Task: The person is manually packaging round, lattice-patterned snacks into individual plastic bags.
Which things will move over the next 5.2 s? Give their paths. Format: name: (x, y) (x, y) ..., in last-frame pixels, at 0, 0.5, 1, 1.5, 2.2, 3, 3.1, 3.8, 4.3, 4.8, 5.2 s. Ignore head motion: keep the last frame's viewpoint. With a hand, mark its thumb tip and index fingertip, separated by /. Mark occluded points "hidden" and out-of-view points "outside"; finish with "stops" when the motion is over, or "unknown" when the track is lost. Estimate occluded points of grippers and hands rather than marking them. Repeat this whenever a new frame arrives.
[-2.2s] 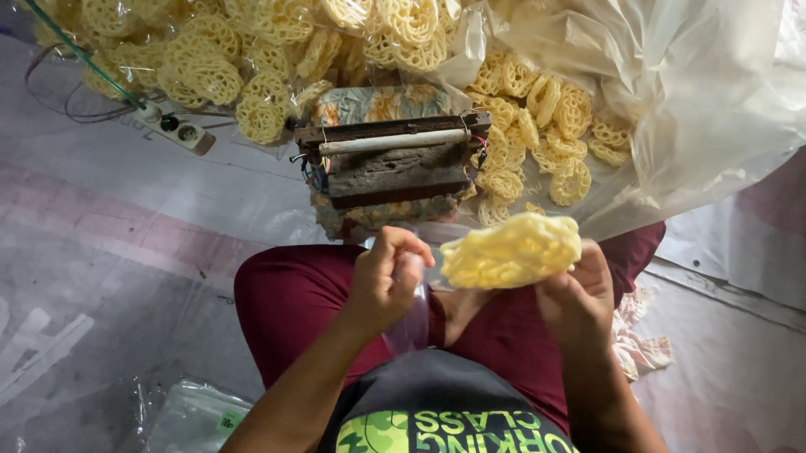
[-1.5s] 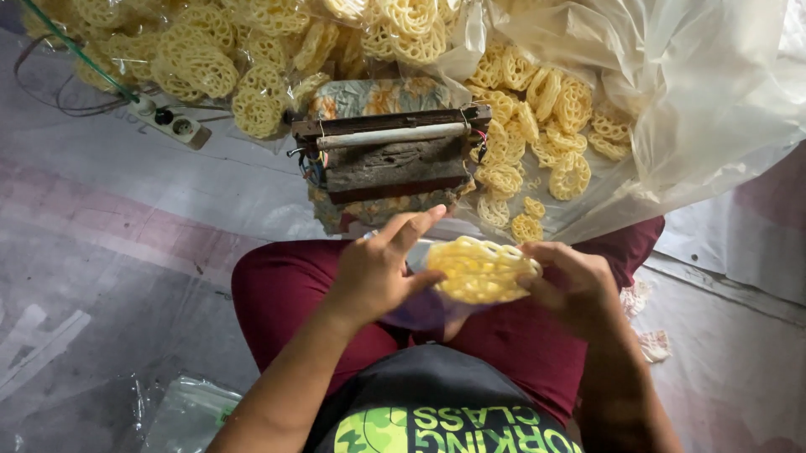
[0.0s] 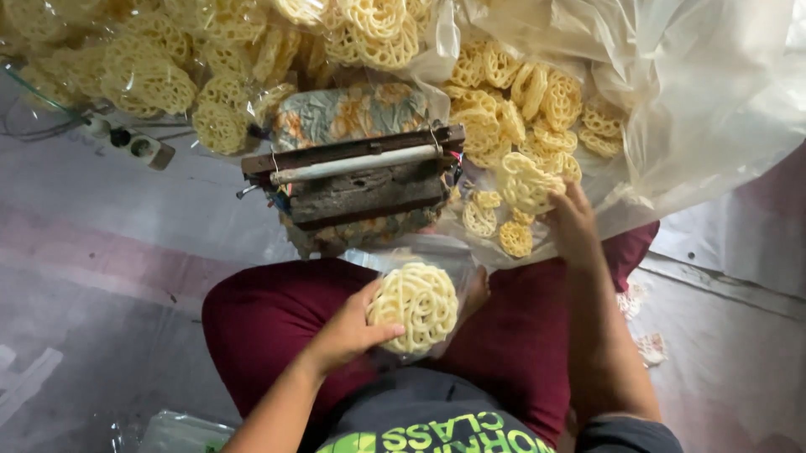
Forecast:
clear plastic bag: (416, 302) (440, 341) (417, 349) (417, 358) (412, 348) (411, 317) (406, 318) (389, 266) (378, 232) (375, 232) (368, 269)
round yellow lattice cracker: (413, 307) (431, 364) (422, 372) (420, 390) (414, 376) (401, 311) (407, 320) (389, 266) (380, 246) (378, 246) (359, 276)
round yellow lattice cracker: (529, 184) (454, 315) (407, 327) (395, 353) (398, 358) (377, 347) (378, 341) (367, 274) (369, 225) (366, 224) (344, 276)
left hand: (406, 331)/(404, 281) (442, 383)/(444, 313) (438, 348)/(433, 307) (420, 346)/(425, 284) (377, 316)/(407, 302) (347, 328)/(348, 338) (336, 314)/(339, 318) (335, 262)/(341, 260) (324, 185)/(328, 189) (319, 186)/(322, 186) (343, 265)/(346, 258)
right hand: (549, 194)/(545, 187) (463, 305)/(451, 252) (435, 317)/(442, 306) (523, 318)/(508, 233) (455, 289)/(446, 251) (483, 307)/(485, 311) (481, 297)/(484, 307) (439, 253)/(438, 261) (421, 169)/(420, 170) (421, 168)/(421, 169) (382, 241)/(388, 217)

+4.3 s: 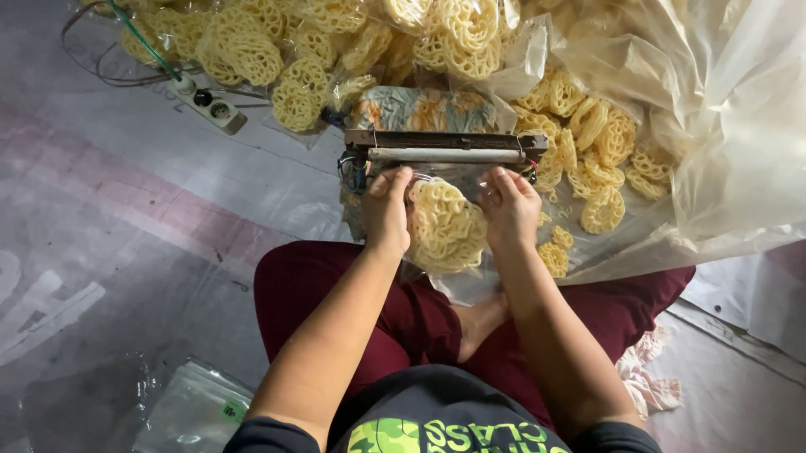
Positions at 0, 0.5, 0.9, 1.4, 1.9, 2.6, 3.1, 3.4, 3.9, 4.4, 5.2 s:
clear plastic bag: (446, 220) (444, 220) (461, 243) (457, 296) (428, 330) hidden hidden hidden hidden hidden hidden
round yellow lattice cracker: (446, 234) (444, 234) (451, 248) (447, 302) (432, 336) hidden hidden hidden hidden hidden hidden
round yellow lattice cracker: (442, 211) (440, 210) (449, 242) (454, 288) (428, 320) hidden hidden hidden hidden hidden hidden
clear plastic bag: hidden hidden hidden hidden hidden (459, 272) (459, 272) (470, 273) (464, 285) (469, 339) (419, 252)
round yellow lattice cracker: hidden hidden hidden hidden hidden hidden hidden hidden (577, 231) (504, 265) (481, 267)
round yellow lattice cracker: hidden hidden hidden hidden hidden hidden hidden hidden (628, 219) (586, 189) (586, 189)
left hand: (408, 168)/(408, 172) (404, 167)/(405, 168) (438, 235)/(440, 230) (404, 265)/(413, 266) (425, 347)/(413, 282) (444, 284)/(436, 267) (447, 285)/(436, 258) (447, 269)/(445, 249) (446, 284)/(436, 255) (492, 329)/(505, 311) (403, 297)/(406, 288)
right hand: (498, 169)/(496, 170) (498, 168)/(497, 170) (481, 218)/(488, 199) (563, 254)/(542, 265) (491, 332)/(483, 306) (569, 185)/(564, 177) (554, 163)/(577, 132) (530, 173)/(546, 157) (625, 224)/(624, 221) (597, 217)/(601, 224) (486, 264)/(498, 231)

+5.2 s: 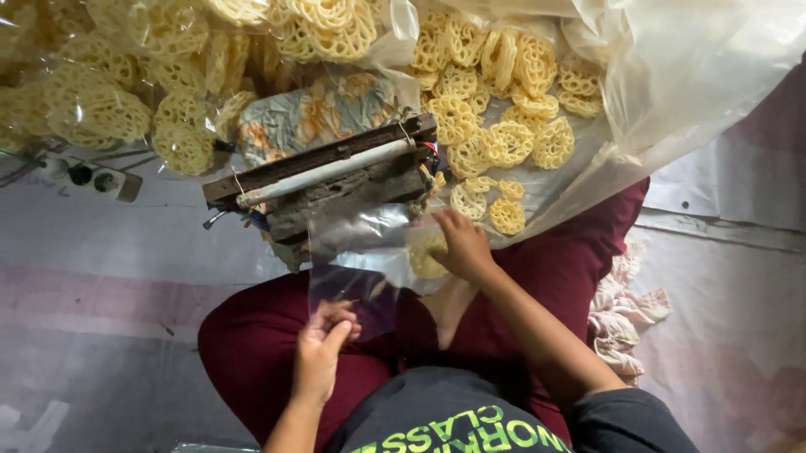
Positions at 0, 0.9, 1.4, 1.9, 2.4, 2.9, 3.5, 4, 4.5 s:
clear plastic bag: (359, 264) (354, 297) (366, 321) (382, 326) (408, 331) (409, 329) (423, 306) (411, 297) (439, 342)
round yellow lattice cracker: (428, 255) (428, 265) (440, 116) (514, 185) (443, 363) (427, 376) (460, 374) (440, 316) (454, 328)
round yellow lattice cracker: (453, 118) (453, 118) (471, 131) (496, 149) (413, 320) (412, 325) (420, 306) (385, 296) (427, 371)
left hand: (348, 323)/(347, 314) (316, 304)/(318, 272) (327, 315)/(332, 309) (347, 309)/(356, 314) (424, 349)/(412, 305) (419, 347)/(422, 321) (382, 330)/(402, 294) (420, 337)/(441, 298) (415, 317)/(398, 262)
right hand: (431, 252)/(433, 213) (447, 264)/(450, 250) (435, 129)/(455, 115) (527, 199)/(529, 169) (452, 363)/(448, 349) (435, 372)/(404, 347) (486, 362)/(467, 352) (472, 326)/(450, 299) (463, 326)/(449, 284)

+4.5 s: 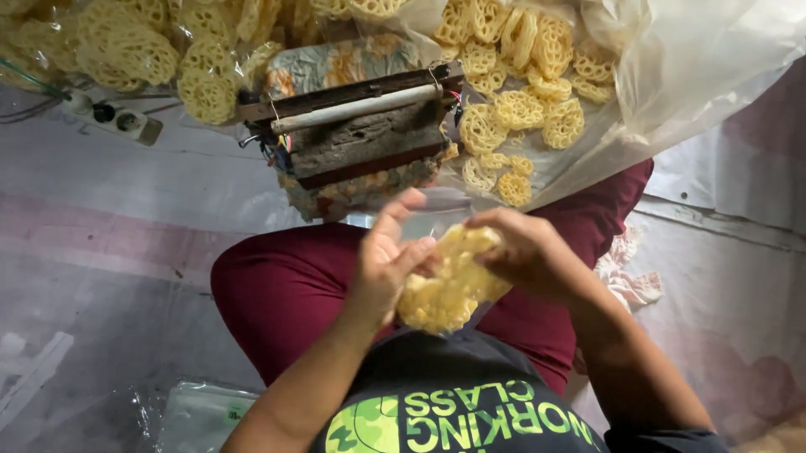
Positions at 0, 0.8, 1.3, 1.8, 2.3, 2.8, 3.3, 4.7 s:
clear plastic bag: (447, 283) (443, 304) (440, 270) (449, 254) (419, 261) (382, 181) (377, 179) (395, 273)
round yellow lattice cracker: (466, 258) (447, 294) (440, 274) (445, 253) (409, 264) (380, 181) (374, 170) (382, 281)
round yellow lattice cracker: (436, 302) (435, 325) (439, 293) (449, 244) (418, 257) (385, 178) (383, 206) (391, 290)
left hand: (434, 237)/(419, 191) (455, 298)/(459, 269) (438, 288)/(442, 229) (402, 256)/(410, 249) (359, 252)/(369, 240) (330, 171)/(336, 178) (313, 136)/(322, 141) (313, 259)/(328, 255)
right hand: (475, 258)/(464, 218) (458, 270)/(457, 269) (503, 243)/(492, 239) (510, 268)/(493, 266) (473, 246)/(482, 253) (435, 144)/(433, 146) (418, 114)/(414, 115) (506, 204)/(489, 217)

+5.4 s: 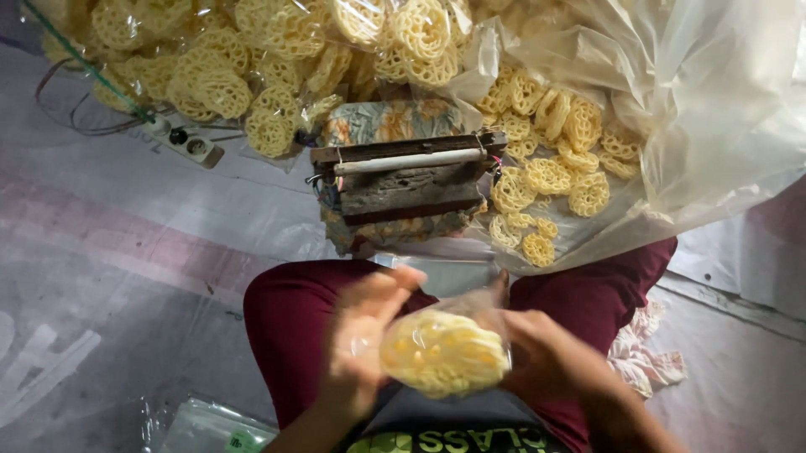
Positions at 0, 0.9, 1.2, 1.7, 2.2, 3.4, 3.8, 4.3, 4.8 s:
round yellow lattice cracker: (547, 176) (547, 176) (517, 193) (500, 202) stops
clear plastic bag: hidden (451, 270) (457, 272) (451, 270) (521, 307) (489, 313) (496, 286) (496, 257) (494, 291)
round yellow lattice cracker: hidden hidden (549, 167) (543, 193) (571, 161) (539, 296) (640, 206) (662, 216) (644, 285)
round yellow lattice cracker: hidden hidden hidden hidden hidden (522, 314) (590, 234) (607, 235) (544, 265)
left hand: (384, 377)/(387, 286) (436, 294)/(419, 260) (435, 284)/(426, 263) (430, 274)/(417, 247) (515, 324)/(522, 316) (499, 301)/(514, 299) (490, 307)/(489, 297) (454, 253)/(463, 245) (491, 255)/(501, 250)
right hand: (469, 383)/(458, 339) (584, 179)/(600, 153) (548, 200)/(551, 175) (581, 217)/(553, 187) (585, 167)/(585, 166) (568, 301)/(528, 275) (647, 237)/(634, 198) (669, 248)/(658, 210) (604, 254)/(596, 244)

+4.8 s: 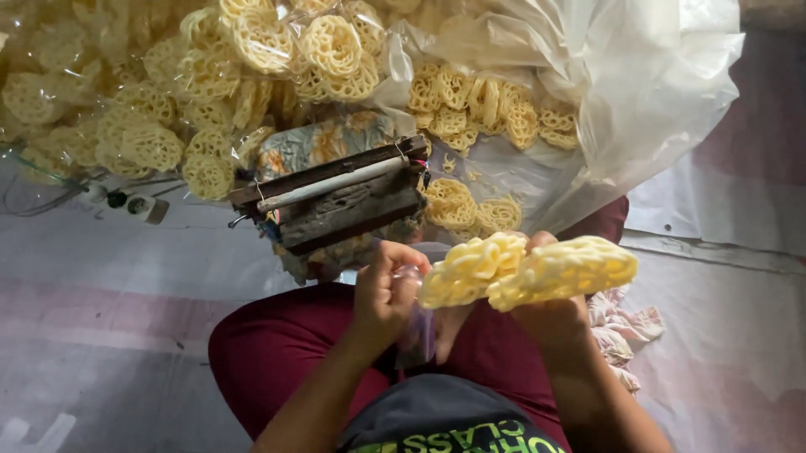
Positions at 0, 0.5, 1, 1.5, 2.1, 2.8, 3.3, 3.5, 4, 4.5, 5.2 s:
clear plastic bag: (422, 308) (424, 302) (425, 319) (420, 325) (428, 319) (429, 360) (419, 357) (416, 361) (415, 368) (400, 336) (393, 321)
round yellow lattice cracker: (567, 272) (507, 307) (449, 345) (446, 346) (437, 292) (444, 310) (419, 364) (417, 371) (411, 380) (401, 349) (382, 330)
round yellow lattice cracker: (472, 269) (449, 267) (428, 301) (419, 309) (423, 312) (409, 383) (406, 395) (406, 395) (405, 400) (398, 367) (382, 341)
left hand: (410, 273)/(419, 267) (405, 263)/(416, 262) (414, 318)/(432, 281) (404, 322)/(427, 282) (407, 309)/(411, 261) (416, 398)/(418, 334) (432, 392)/(433, 338) (429, 391)/(429, 335) (429, 380)/(429, 341) (381, 350)/(392, 320) (329, 315)/(336, 305)
right hand: (525, 247)/(516, 239) (503, 328)/(508, 290) (461, 351)/(465, 320) (462, 348)/(453, 328) (471, 317)/(458, 279) (465, 294)/(464, 268) (428, 346)/(428, 349) (434, 341)/(436, 344) (424, 347)/(436, 349) (457, 292)/(446, 304) (452, 291)/(446, 300)

